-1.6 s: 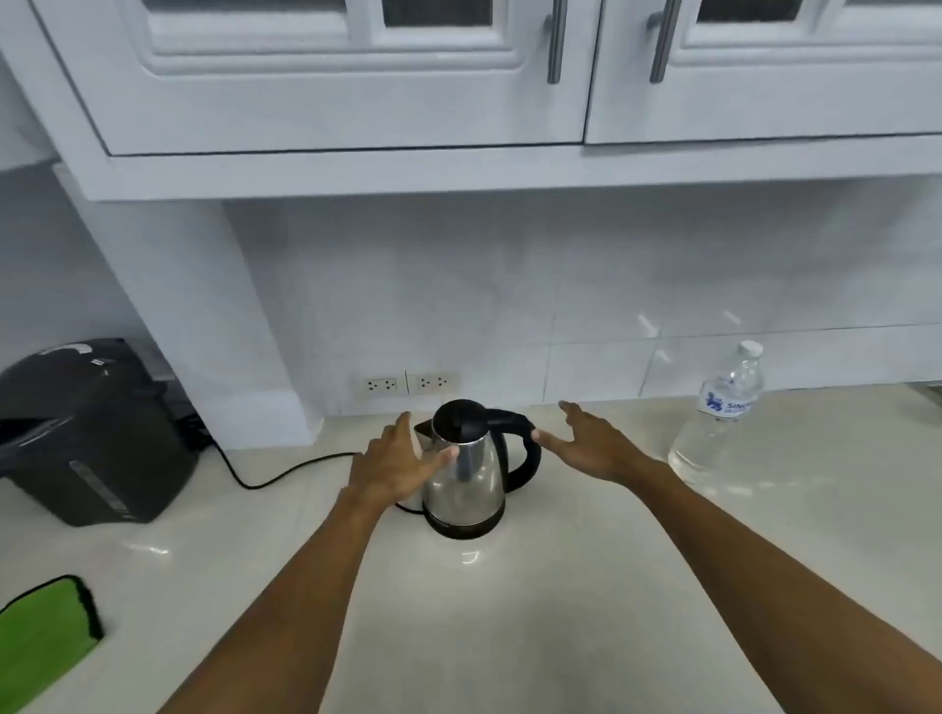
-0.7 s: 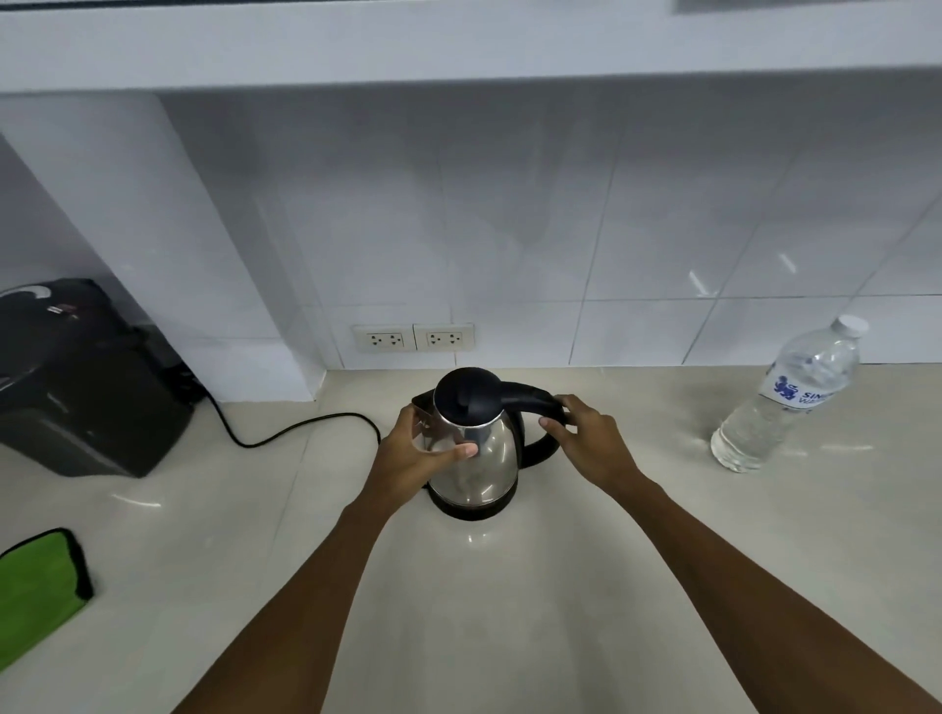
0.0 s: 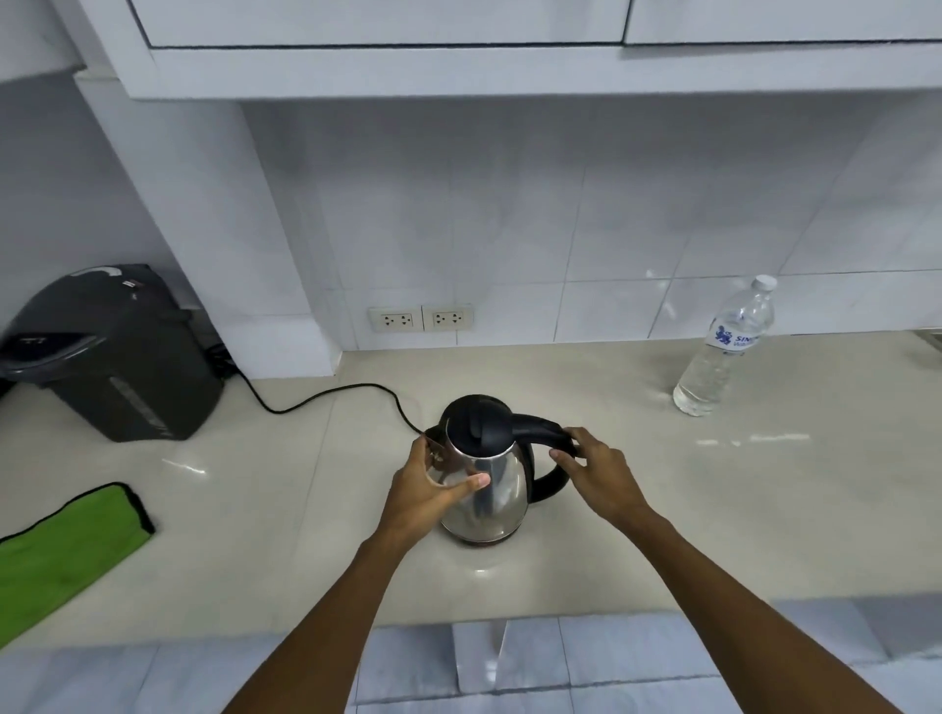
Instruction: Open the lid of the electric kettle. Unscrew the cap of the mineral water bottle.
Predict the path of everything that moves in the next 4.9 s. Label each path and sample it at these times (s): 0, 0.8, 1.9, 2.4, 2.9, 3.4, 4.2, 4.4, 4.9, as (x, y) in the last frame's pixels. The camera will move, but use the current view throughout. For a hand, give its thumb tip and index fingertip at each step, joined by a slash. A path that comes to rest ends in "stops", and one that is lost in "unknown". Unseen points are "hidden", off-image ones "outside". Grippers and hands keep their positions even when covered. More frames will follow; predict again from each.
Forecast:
steel electric kettle with black hinged lid: (484, 476) (484, 494) (481, 496) (484, 494) (486, 494) (486, 494) (475, 478) stops
left hand: (488, 479)/(450, 437) (489, 497)/(448, 454) (487, 499)/(445, 457) (485, 498)/(445, 454) (485, 500)/(445, 457) (485, 504)/(444, 457) (672, 431)/(613, 339) (747, 422)/(688, 333) (772, 349)/(718, 298)
right hand: (555, 450)/(560, 436) (562, 467)/(565, 440) (476, 429)/(486, 405) (540, 410)/(531, 395) (570, 429)/(558, 421) (576, 439)/(569, 428) (727, 426)/(755, 379) (770, 396)/(799, 347) (789, 328)/(808, 292)

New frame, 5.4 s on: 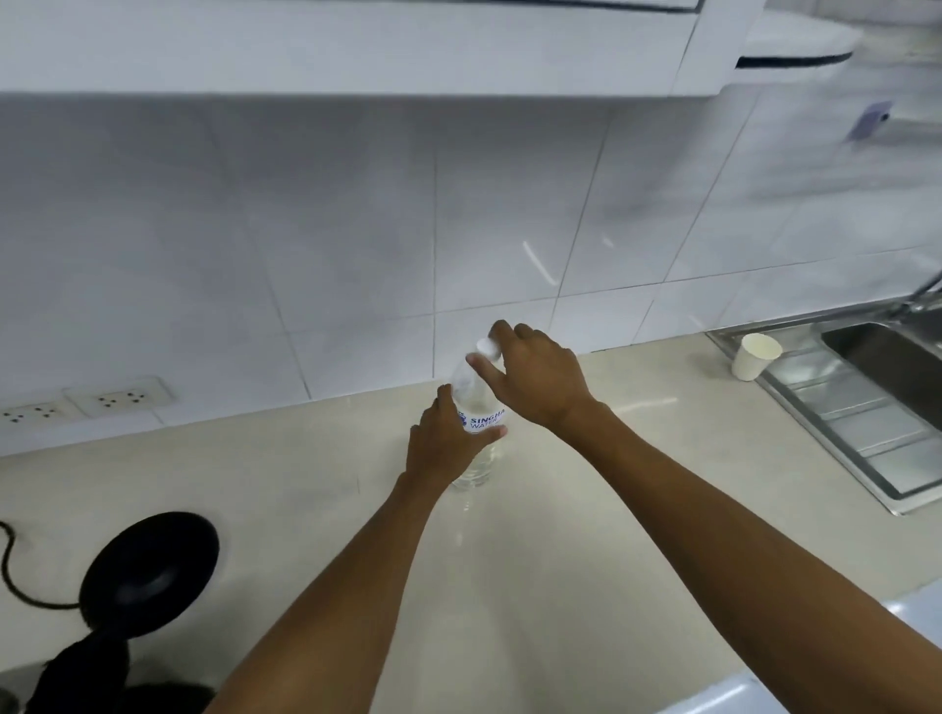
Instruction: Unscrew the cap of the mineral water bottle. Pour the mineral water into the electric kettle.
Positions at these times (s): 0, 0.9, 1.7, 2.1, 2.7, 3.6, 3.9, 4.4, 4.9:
clear plastic water bottle: (477, 418) (394, 625) outside outside outside outside outside outside outside
white bottle cap: (487, 349) (369, 531) hidden hidden outside outside outside outside outside
left hand: (508, 426)/(458, 396) (442, 656)/(391, 568) outside outside outside outside outside outside outside
right hand: (472, 353)/(499, 338) (302, 528)/(385, 523) unknown

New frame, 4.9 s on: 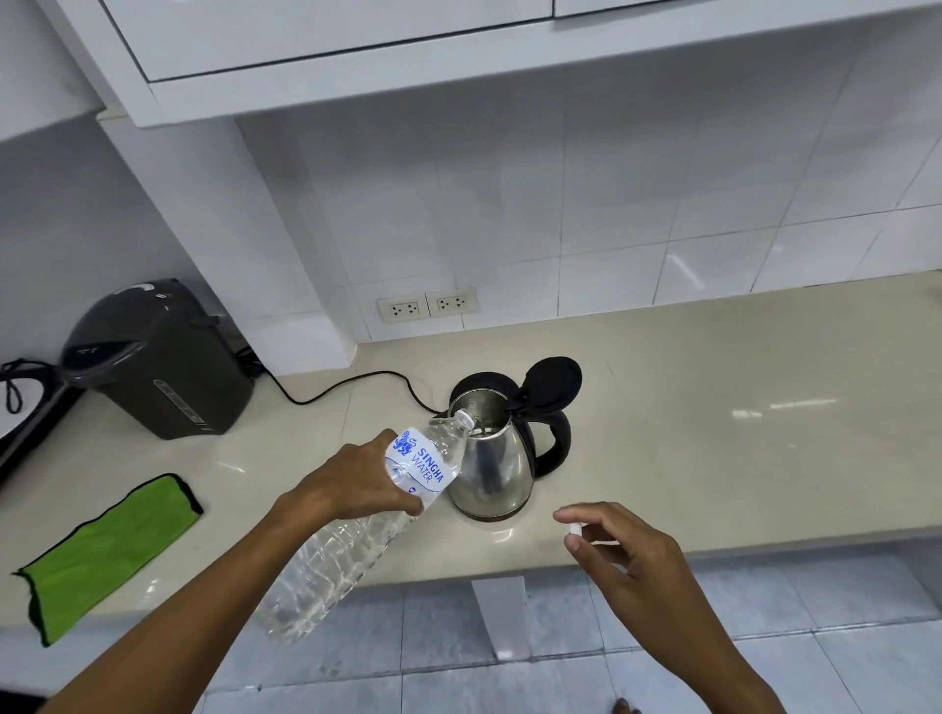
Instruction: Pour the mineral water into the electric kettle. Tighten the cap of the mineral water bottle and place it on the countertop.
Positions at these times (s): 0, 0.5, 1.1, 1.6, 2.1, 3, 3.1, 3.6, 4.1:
clear plastic water bottle: (369, 521) (372, 527) (394, 515) (383, 542) (363, 588) (472, 530) (517, 495) (751, 325) (785, 265)
white bottle cap: (574, 530) (585, 540) (522, 413) (451, 387) (444, 411) (503, 422) (541, 408) (763, 270) (793, 224)
left hand: (422, 512)/(404, 465) (423, 514)/(405, 465) (445, 494)/(419, 444) (462, 513)/(428, 444) (460, 530)/(426, 453) (539, 514)/(485, 447) (567, 508)/(516, 441) (737, 405)/(690, 360) (765, 334)/(724, 306)
right hand: (570, 538)/(556, 518) (568, 544)/(555, 525) (518, 416)/(511, 392) (475, 382)/(452, 362) (464, 401)/(454, 383) (495, 458)/(505, 427) (529, 492)/(534, 420) (703, 381)/(716, 328) (736, 318)/(751, 274)

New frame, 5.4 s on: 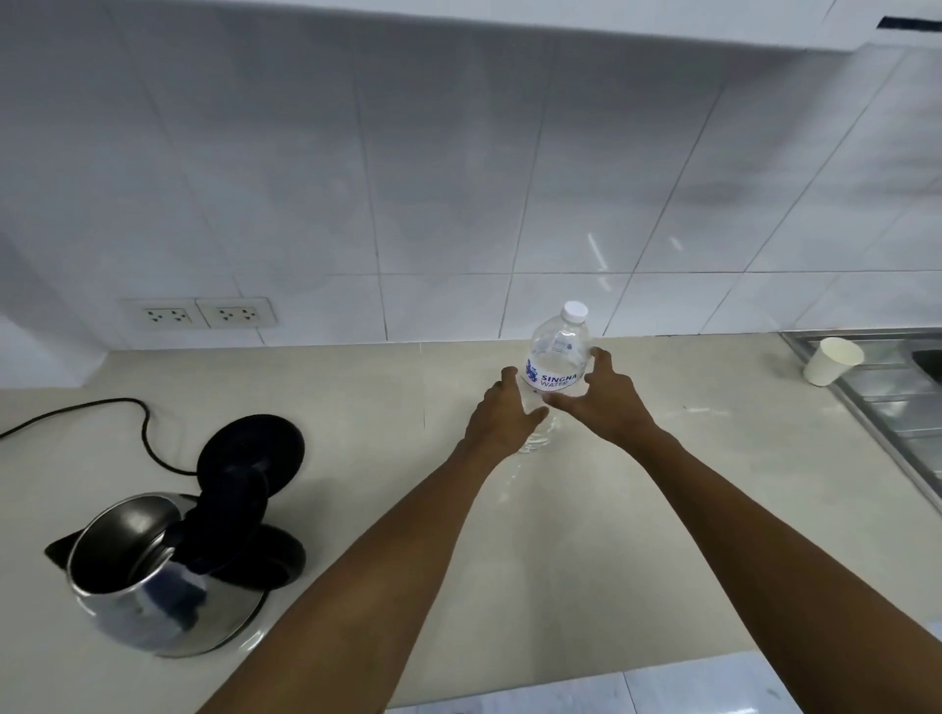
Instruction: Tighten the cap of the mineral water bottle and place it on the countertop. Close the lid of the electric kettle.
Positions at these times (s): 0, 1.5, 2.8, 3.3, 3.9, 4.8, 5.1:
steel electric kettle with black hinged lid: (165, 577) (163, 596) (192, 581) (195, 580) (200, 569) stops
left hand: (547, 409)/(515, 374) (104, 608)/(27, 502) (107, 630)/(100, 518) (110, 625)/(99, 513) (115, 619)/(107, 519) stops
right hand: (542, 398)/(584, 359) (203, 560)/(250, 474) (56, 605)/(94, 494) (58, 607)/(100, 487) (255, 493)/(284, 477) (253, 517)/(251, 542) (251, 519)/(252, 543)

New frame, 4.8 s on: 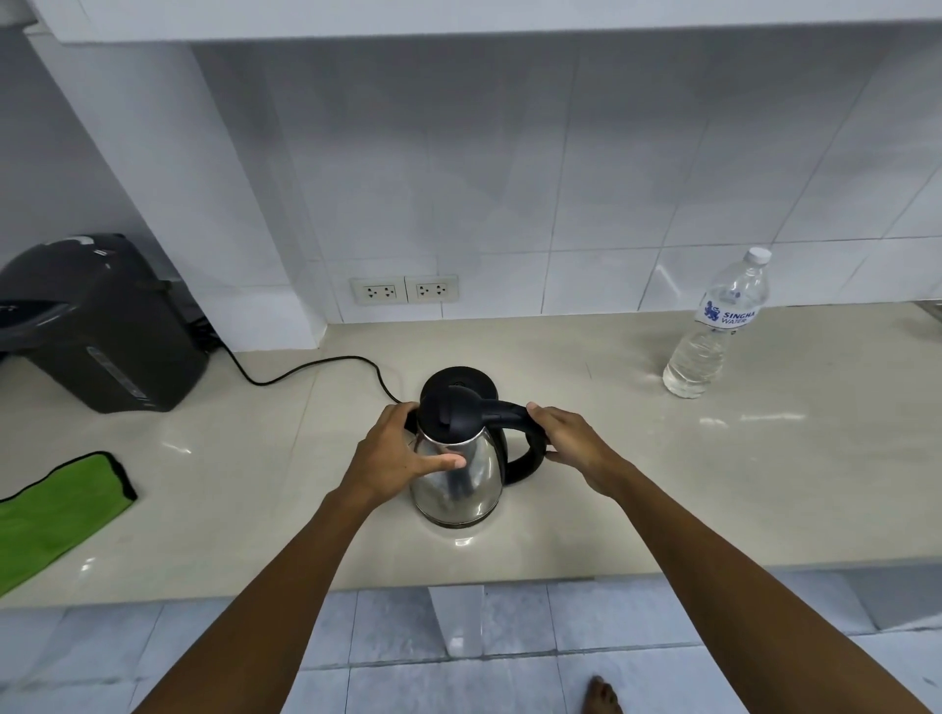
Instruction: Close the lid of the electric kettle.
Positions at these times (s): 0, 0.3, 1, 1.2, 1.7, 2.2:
steel electric kettle with black hinged lid: (458, 464) (457, 463) (457, 460) (461, 450) (462, 354) (462, 353)
left hand: (463, 459)/(426, 408) (464, 459)/(426, 408) (459, 454)/(424, 421) (464, 441)/(428, 410) (465, 338)/(431, 319) (464, 334)/(433, 323)
right hand: (529, 404)/(519, 428) (531, 404)/(522, 429) (528, 440)/(528, 422) (533, 427)/(533, 409) (530, 331)/(529, 318) (521, 333)/(521, 322)

